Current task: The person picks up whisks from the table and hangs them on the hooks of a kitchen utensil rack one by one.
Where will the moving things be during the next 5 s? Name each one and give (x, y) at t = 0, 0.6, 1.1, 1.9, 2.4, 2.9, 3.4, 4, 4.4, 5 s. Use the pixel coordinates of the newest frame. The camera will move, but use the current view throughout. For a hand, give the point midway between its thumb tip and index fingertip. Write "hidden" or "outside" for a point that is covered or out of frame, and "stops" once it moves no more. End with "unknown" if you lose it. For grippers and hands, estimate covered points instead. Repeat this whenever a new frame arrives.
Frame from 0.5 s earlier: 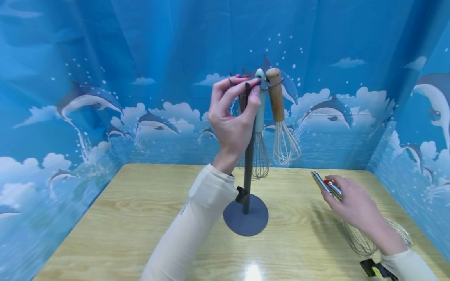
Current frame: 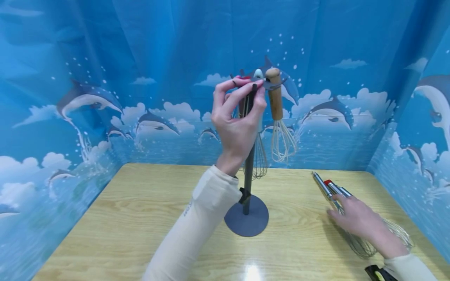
steel whisk with thin neck: (337, 206) (337, 207) (336, 208) (330, 202) (331, 193) (335, 181) (336, 169) (333, 160) (330, 156) (323, 151)
right hand: (329, 204) (328, 208) (331, 213) (332, 206) (330, 195) (334, 185) (337, 171) (336, 163) (332, 159) (326, 155)

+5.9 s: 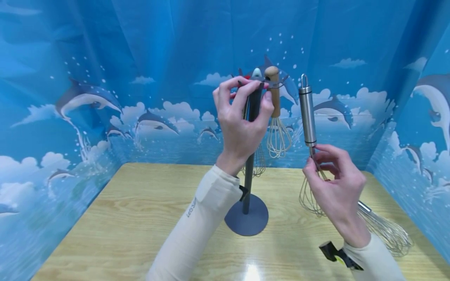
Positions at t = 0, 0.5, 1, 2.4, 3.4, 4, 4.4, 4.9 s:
steel whisk with thin neck: (311, 148) (305, 145) (301, 143) (285, 144) (271, 140) stops
right hand: (314, 152) (307, 149) (304, 147) (287, 152) (269, 160) (274, 165) (284, 170) (299, 173)

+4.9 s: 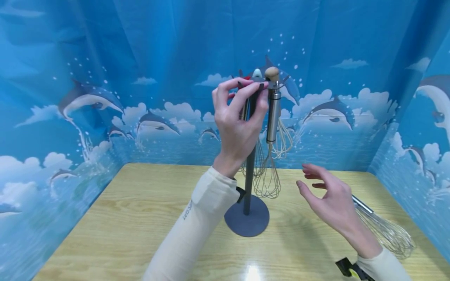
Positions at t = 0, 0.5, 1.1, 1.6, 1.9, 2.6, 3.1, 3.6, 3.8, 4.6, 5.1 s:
steel whisk with red cap: (364, 215) (364, 215) (364, 215) (364, 215) (364, 215) (364, 215) (364, 215) (361, 219) (359, 219) (351, 216) (348, 200)
left hand: (265, 88) (266, 87) (271, 87) (274, 87) (266, 88) (243, 86) (258, 88) (261, 85) (261, 85) (263, 87) (266, 88)
right hand: (300, 174) (311, 181) (330, 190) (341, 199) (349, 205) (360, 217) (359, 220) (356, 221) (353, 220) (343, 214) (342, 198)

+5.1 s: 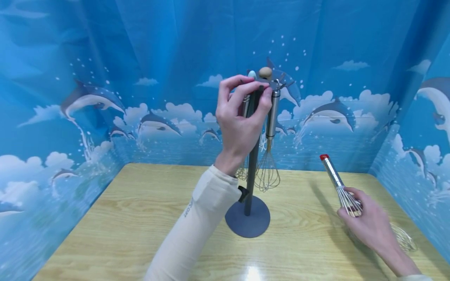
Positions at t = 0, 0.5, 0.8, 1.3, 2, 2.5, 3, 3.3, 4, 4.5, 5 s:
steel whisk with red cap: (349, 201) (343, 177) (337, 168) (328, 157) (315, 145) (310, 142) (300, 143) (296, 142) (279, 137) stops
left hand: (268, 89) (269, 89) (269, 88) (272, 89) (272, 90) (274, 91) (273, 91) (273, 92) (271, 92) (249, 90) (250, 81)
right hand: (342, 199) (343, 179) (340, 173) (334, 165) (321, 153) (315, 148) (307, 149) (300, 148) (281, 150) (289, 157) (311, 163)

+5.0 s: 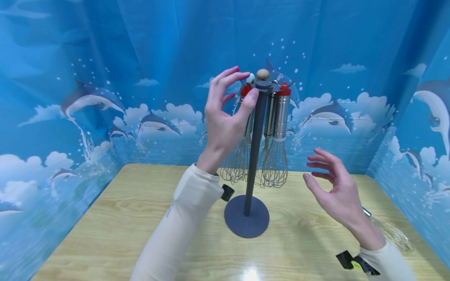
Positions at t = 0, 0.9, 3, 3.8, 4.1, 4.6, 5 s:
slim steel whisk: (372, 217) (372, 217) hidden (367, 202) (366, 194) (359, 176) (354, 164)
left hand: (251, 83) (260, 86) (270, 88) (271, 91) stops
right hand: (310, 163) (345, 181) unknown

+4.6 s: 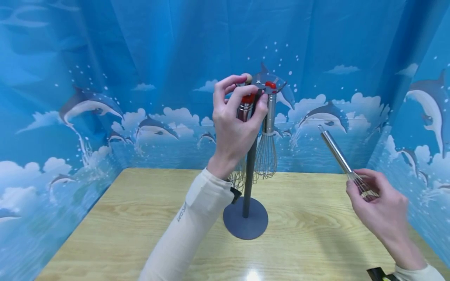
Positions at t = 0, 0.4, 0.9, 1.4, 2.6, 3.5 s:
slim steel whisk: (352, 176) (346, 163) (333, 153) (324, 147) (309, 145) (285, 145)
right hand: (351, 177) (346, 166) (334, 157) (326, 155) (310, 152) (286, 160)

